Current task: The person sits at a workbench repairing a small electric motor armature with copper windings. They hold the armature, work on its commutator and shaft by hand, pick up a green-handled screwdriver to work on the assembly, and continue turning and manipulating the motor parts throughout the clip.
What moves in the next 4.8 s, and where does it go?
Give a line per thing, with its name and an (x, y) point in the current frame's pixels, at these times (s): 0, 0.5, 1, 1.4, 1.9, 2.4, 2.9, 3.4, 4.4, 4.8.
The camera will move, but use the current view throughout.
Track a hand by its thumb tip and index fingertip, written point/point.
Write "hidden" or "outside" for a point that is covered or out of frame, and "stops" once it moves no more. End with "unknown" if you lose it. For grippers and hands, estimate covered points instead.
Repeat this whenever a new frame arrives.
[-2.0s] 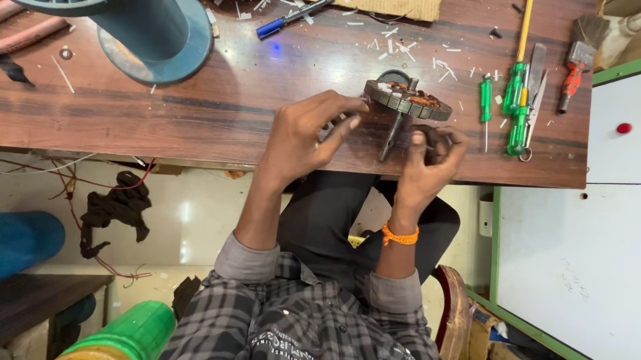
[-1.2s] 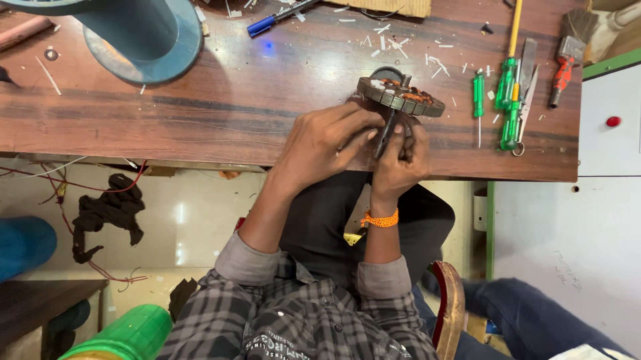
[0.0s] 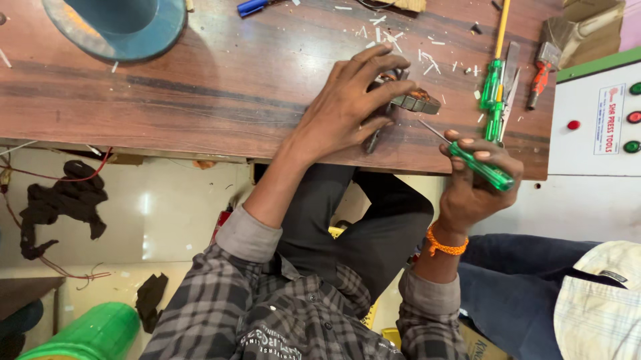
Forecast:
motor armature with copper windings and shaft: (399, 97) (398, 96) (394, 99) (394, 102) (391, 97) (382, 94) (371, 84) (376, 87) (383, 84) (384, 82)
short green-handled screwdriver: (469, 158) (444, 142) (425, 155) (442, 159) (469, 112) (445, 118) (455, 120) (462, 121) stops
left hand: (389, 123)/(415, 79) (389, 118)/(411, 75) (399, 113)/(410, 85) (391, 116)/(404, 89) (390, 114)/(402, 88) (390, 110)/(397, 85) (359, 92)/(380, 72) (373, 99)/(378, 74) (366, 108)/(399, 84) (364, 107)/(376, 98)
right hand: (459, 148)/(483, 154) (426, 132)/(443, 130) (405, 136)/(416, 138) (412, 137)/(425, 140) (444, 113)/(463, 96) (439, 105)/(441, 105) (415, 122)/(428, 103) (459, 120)/(458, 122) (386, 117)/(391, 103) (388, 128)/(389, 116)

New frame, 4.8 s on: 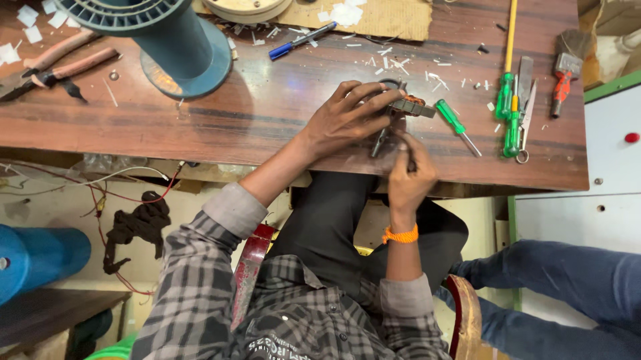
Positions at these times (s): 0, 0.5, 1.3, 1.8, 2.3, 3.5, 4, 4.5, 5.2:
motor armature with copper windings and shaft: (397, 104) (397, 99) (404, 100) (401, 104) (398, 105) (399, 100) (384, 98) (389, 104) (394, 104)
left hand: (378, 126)/(387, 117) (387, 134)/(388, 124) (396, 109)/(393, 113) (397, 112)/(423, 72) (384, 128)/(409, 116) (391, 109)/(392, 105) (378, 107)/(376, 104) (386, 117)/(406, 82) (391, 117)/(407, 87)
right hand: (404, 144)/(404, 133) (421, 124)/(424, 120) (436, 72)/(439, 72) (461, 105)/(461, 102) (396, 141)/(397, 138) (422, 81)/(431, 79) (409, 89)/(413, 85) (449, 89)/(446, 92) (396, 146)/(395, 144)

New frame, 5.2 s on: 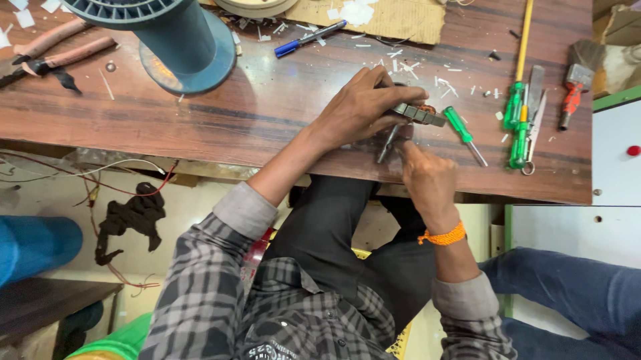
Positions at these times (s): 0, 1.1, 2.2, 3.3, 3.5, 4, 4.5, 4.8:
left hand: (402, 123)/(422, 94) (382, 120)/(398, 120) (393, 128)/(391, 121) (395, 109)/(391, 111) (395, 109)/(393, 108) (405, 130)/(433, 88) (398, 121)/(415, 90) (395, 123)/(423, 83)
right hand: (404, 152)/(403, 150) (396, 157)/(394, 150) (423, 96)/(427, 97) (430, 81)/(431, 83) (437, 82)/(439, 82) (458, 93)/(455, 94) (411, 147)/(415, 141) (408, 154)/(407, 149)

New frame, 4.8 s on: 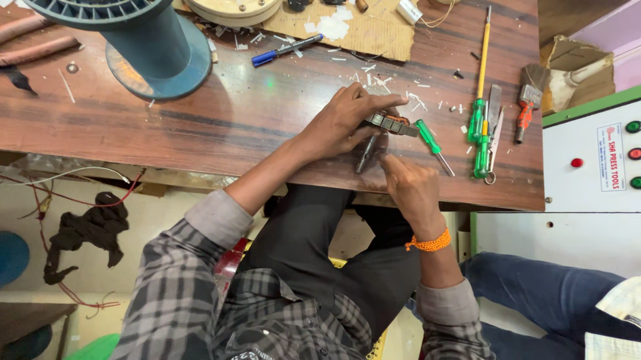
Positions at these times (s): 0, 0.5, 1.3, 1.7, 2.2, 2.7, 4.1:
left hand: (373, 135)/(399, 99) (368, 148)/(380, 139) (376, 134)/(376, 133) (379, 141)/(388, 119) (381, 132)/(399, 102) (368, 146)/(379, 138) (381, 133)/(403, 98)
right hand: (385, 164)/(384, 160) (381, 174)/(378, 167) (403, 103)/(405, 105) (424, 110)/(425, 111) (392, 150)/(399, 148) (399, 171)/(401, 163) (412, 138)/(414, 139)

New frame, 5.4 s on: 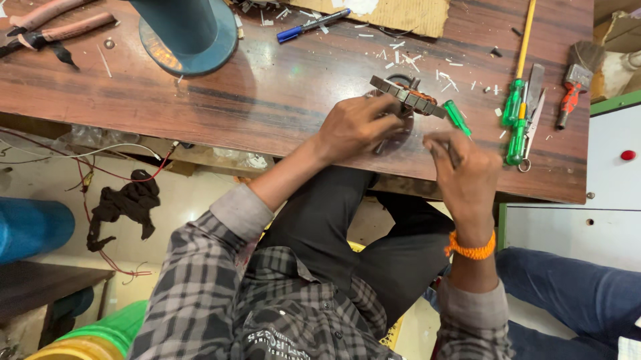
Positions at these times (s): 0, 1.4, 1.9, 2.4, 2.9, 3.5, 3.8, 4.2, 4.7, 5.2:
motor armature with copper windings and shaft: (407, 98) (407, 104) (407, 105) (399, 110) (395, 113) (397, 110) stops
left hand: (394, 131)/(394, 123) (405, 115)/(422, 66) (398, 119)/(419, 95) (393, 124)/(408, 102) (390, 128)/(402, 104) (388, 123)/(405, 102) (386, 129)/(409, 99) (382, 127)/(398, 98) (376, 122)/(395, 94) (382, 121)/(398, 90)
right hand: (432, 142)/(434, 138) (453, 121)/(452, 124) (400, 143)/(399, 138) (385, 149)/(383, 142) (384, 165)/(378, 160) (382, 164)/(379, 159) (379, 161)/(378, 156) (373, 166)/(375, 161) (373, 163)/(375, 159) (376, 159)/(379, 156)

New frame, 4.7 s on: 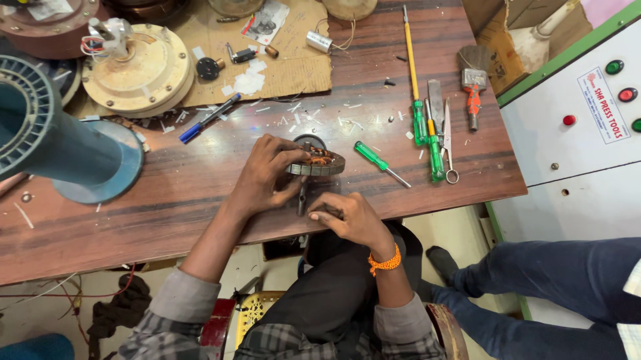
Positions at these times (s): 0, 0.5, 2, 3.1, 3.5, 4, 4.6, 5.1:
motor armature with copper windings and shaft: (309, 165) (311, 162) (319, 156) (320, 154) (323, 151) (324, 154) (320, 161) (319, 159)
left hand: (301, 179)/(304, 153) (307, 177)/(306, 148) (315, 175)/(317, 142) (311, 171)/(318, 141) (317, 168)/(320, 138) (314, 173)/(321, 140) (318, 175)/(319, 142) (312, 183)/(327, 173)
right hand: (315, 216)/(316, 211) (316, 211)/(320, 207) (326, 204)/(338, 203) (330, 188)/(329, 182) (339, 182)/(342, 172) (336, 193)/(328, 185) (340, 199)/(329, 193) (341, 208)/(330, 204)

